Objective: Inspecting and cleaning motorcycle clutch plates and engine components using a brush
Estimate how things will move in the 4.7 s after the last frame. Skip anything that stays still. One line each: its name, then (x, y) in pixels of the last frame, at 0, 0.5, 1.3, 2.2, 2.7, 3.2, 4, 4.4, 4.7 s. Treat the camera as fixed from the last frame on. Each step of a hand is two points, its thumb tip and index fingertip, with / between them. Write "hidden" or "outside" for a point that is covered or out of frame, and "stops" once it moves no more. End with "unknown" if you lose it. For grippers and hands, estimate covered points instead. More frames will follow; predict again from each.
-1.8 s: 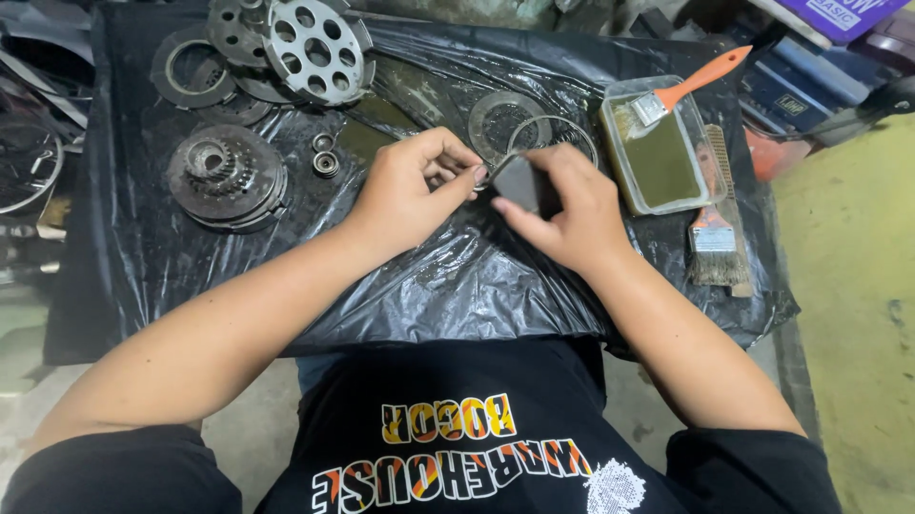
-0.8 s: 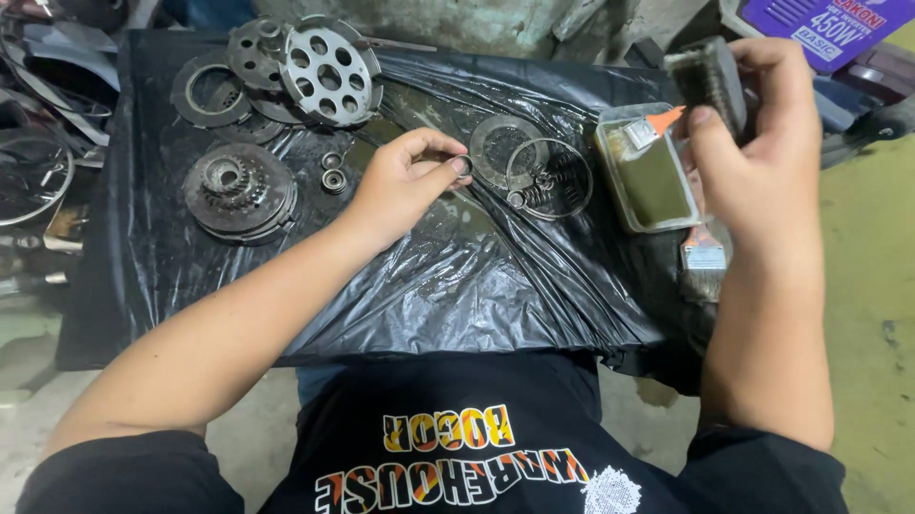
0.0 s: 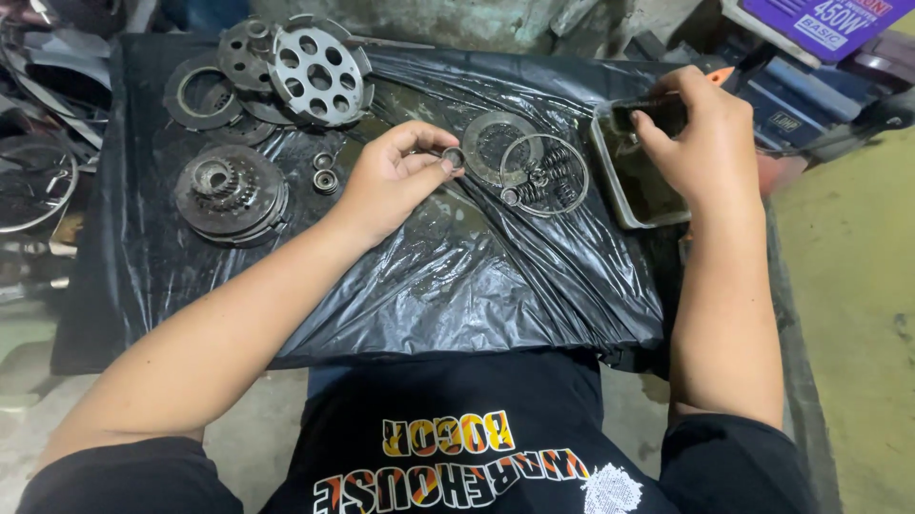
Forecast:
dark block scrub brush: (652, 117) (653, 117) (647, 117) (624, 106) (551, 161) (531, 171) (506, 181) stops
small metal spring cup: (452, 158) (455, 162) (457, 154) (464, 155) (473, 169) (471, 174) (468, 171) (472, 166) (472, 176)
left hand: (452, 165)/(455, 147) (461, 181)/(460, 151) (460, 172)/(460, 144) (465, 176)/(469, 142) (471, 188)/(474, 153) (472, 189)/(476, 155) (470, 189)/(472, 153) (467, 177)/(467, 156) (470, 185)/(472, 159)
right hand: (642, 117)/(659, 93) (641, 118)/(653, 93) (646, 114)/(655, 93) (650, 107)/(656, 96) (573, 153)/(549, 143) (524, 172)/(519, 150) (503, 191)/(496, 159) (512, 185)/(494, 164) (503, 194)/(494, 168)

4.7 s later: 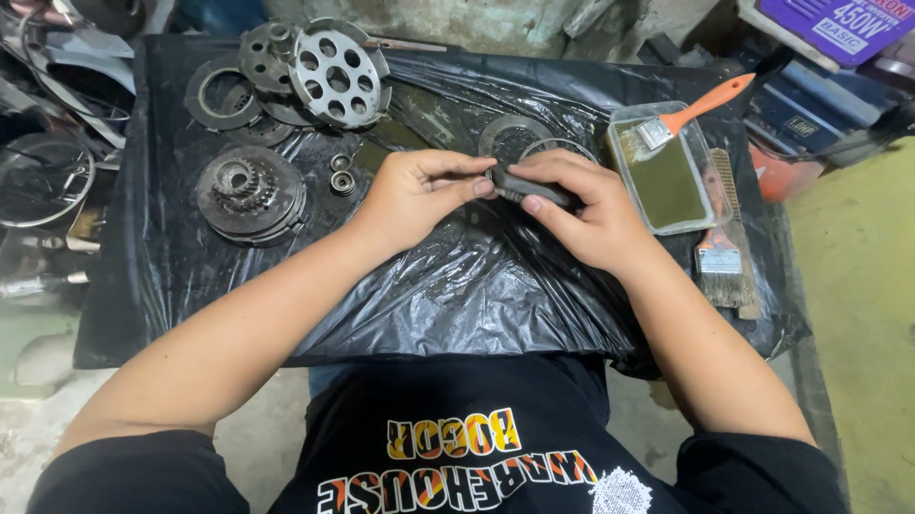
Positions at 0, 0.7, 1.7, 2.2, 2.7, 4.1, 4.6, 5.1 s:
small metal spring cup: (490, 178) (486, 177) (493, 172) (478, 158) (485, 166) (487, 165) (486, 172) (489, 174)
left hand: (488, 187)/(492, 162) (486, 178)/(491, 154) (486, 180)/(492, 160) (477, 162)/(483, 136) (481, 178)/(485, 148) (477, 175)/(484, 146) (481, 178)/(488, 150) (488, 189)/(491, 155)
right hand: (523, 198)/(514, 171) (512, 206)/(507, 184) (550, 167)/(518, 165) (538, 184)/(529, 154) (520, 194)/(515, 161) (568, 158)/(540, 143) (521, 195)/(517, 160) (511, 199)/(516, 169)

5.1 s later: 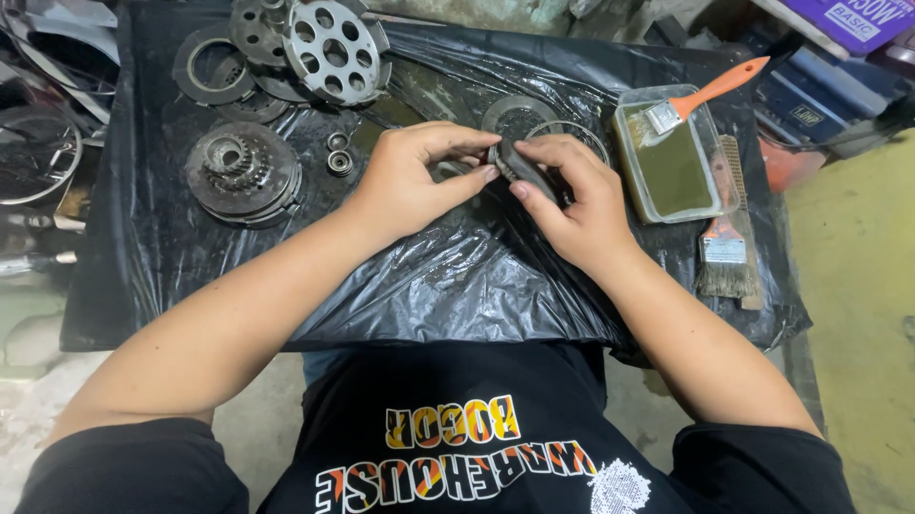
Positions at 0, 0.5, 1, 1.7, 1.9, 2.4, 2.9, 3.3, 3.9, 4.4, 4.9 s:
dark block scrub brush: (525, 171) (522, 173) (532, 185) (538, 165) (541, 171) (540, 180) (537, 188) (543, 171) (544, 173) (544, 180) (544, 191)
small metal spring cup: (493, 156) (496, 158) (500, 161) (498, 166) (494, 165) (498, 173) (497, 171) (504, 175) stops
left hand: (492, 171)/(497, 135) (493, 172)/(500, 138) (491, 168)/(505, 143) (492, 183)/(498, 146) (489, 180)/(501, 147) (492, 182)/(505, 155) (492, 180)/(504, 154) (496, 183)/(509, 158) stops
right hand: (516, 182)/(521, 151) (523, 180)/(521, 152) (549, 163)/(525, 157) (552, 168)/(536, 137) (524, 184)/(531, 147) (522, 195)/(532, 155) (521, 205)/(528, 165) (526, 183)/(530, 147) (524, 188)/(532, 157) (526, 199)/(536, 161) (530, 210)/(533, 175)

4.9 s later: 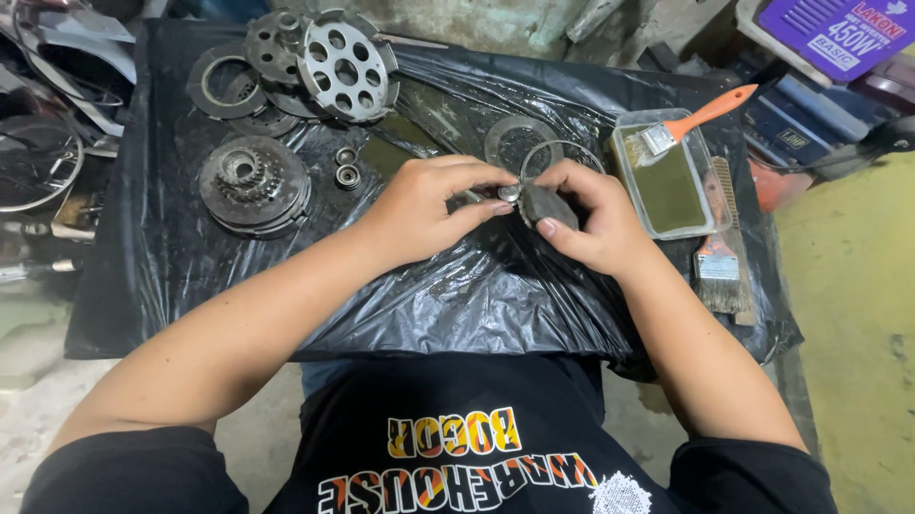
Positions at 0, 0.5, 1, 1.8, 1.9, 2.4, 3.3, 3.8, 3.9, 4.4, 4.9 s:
dark block scrub brush: (546, 207) (545, 199) (545, 190) (531, 197) (525, 212) (525, 214) (559, 181) (530, 208) stops
left hand: (503, 202)/(516, 177) (502, 197)/(514, 172) (502, 198)/(516, 173) (491, 183)/(508, 156) (490, 181)/(505, 146) (492, 185)/(505, 153) (494, 199)/(510, 162) (495, 202)/(513, 166) stops
right hand: (532, 225)/(535, 191) (524, 217)/(536, 180) (527, 203)/(536, 170) (510, 215)/(522, 175) (503, 226)/(514, 185) (500, 233)/(519, 194) (559, 187)/(550, 159) (513, 223)/(518, 182) (514, 216)/(523, 175) stops

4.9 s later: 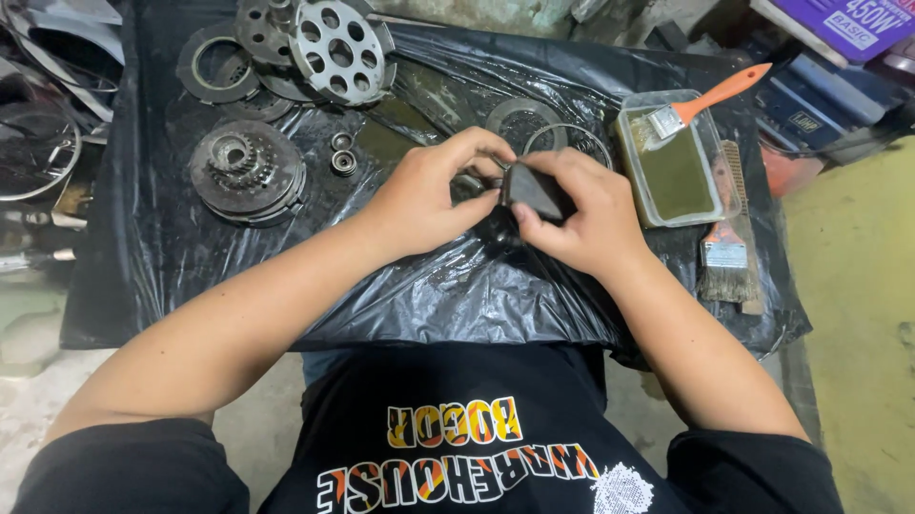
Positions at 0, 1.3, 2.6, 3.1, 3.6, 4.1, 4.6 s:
dark block scrub brush: (536, 191) (590, 156) (733, 126) (840, 92) (789, 59) (695, 123) (678, 113)
small metal spring cup: (500, 183) hidden hidden (344, 137) stops
small metal spring cup: hidden hidden (532, 187) (532, 187) (534, 172) (535, 154) (494, 131)
left hand: (495, 190)/(512, 155) (326, 28)/(307, 13) (376, 122)/(345, 109) (525, 197)/(505, 176) (528, 186)/(535, 176) (545, 166)/(551, 151) (487, 145)/(492, 121)
right hand: (511, 204)/(524, 160) (586, 165)/(585, 130) (775, 124)/(747, 83) (878, 62)/(823, 47) (779, 60)/(780, 41) (681, 114)/(683, 115) (675, 103)/(666, 99)

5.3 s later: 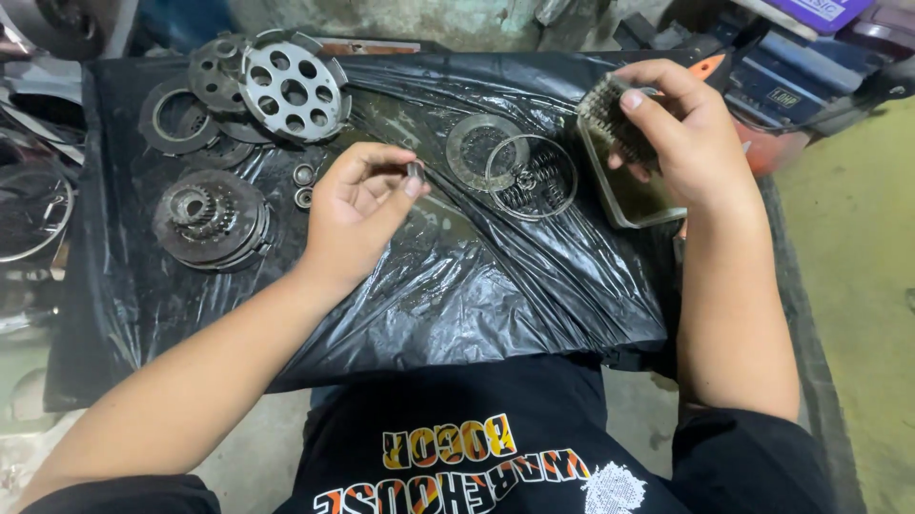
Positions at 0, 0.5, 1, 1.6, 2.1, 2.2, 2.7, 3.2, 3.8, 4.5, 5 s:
dark block scrub brush: (620, 121) (637, 114) (629, 115) (626, 96) (583, 125) (571, 135) (521, 169) (493, 214) (490, 214) (490, 232) (491, 226)
small metal spring cup: (413, 171) (434, 187) (437, 191) (436, 186) (439, 186) (439, 186) (441, 192) (452, 204) (457, 222) stops
left hand: (418, 186)/(410, 162) (435, 202)/(433, 179) (439, 205)/(436, 183) (440, 205)/(433, 175) (442, 208)/(436, 178) (442, 207)/(438, 179) (442, 208)/(440, 172) (449, 223)/(448, 192) (449, 231)/(449, 224) (450, 236)/(450, 229) (452, 240)/(452, 232)
right hand: (622, 97)/(614, 85) (623, 107)/(616, 91) (612, 111)/(604, 94) (619, 95)/(613, 78) (594, 108)/(575, 112) (585, 114)/(564, 117) (545, 154)/(510, 145) (479, 238)/(476, 186) (476, 237)/(481, 191) (477, 252)/(479, 204) (476, 249)/(481, 204)

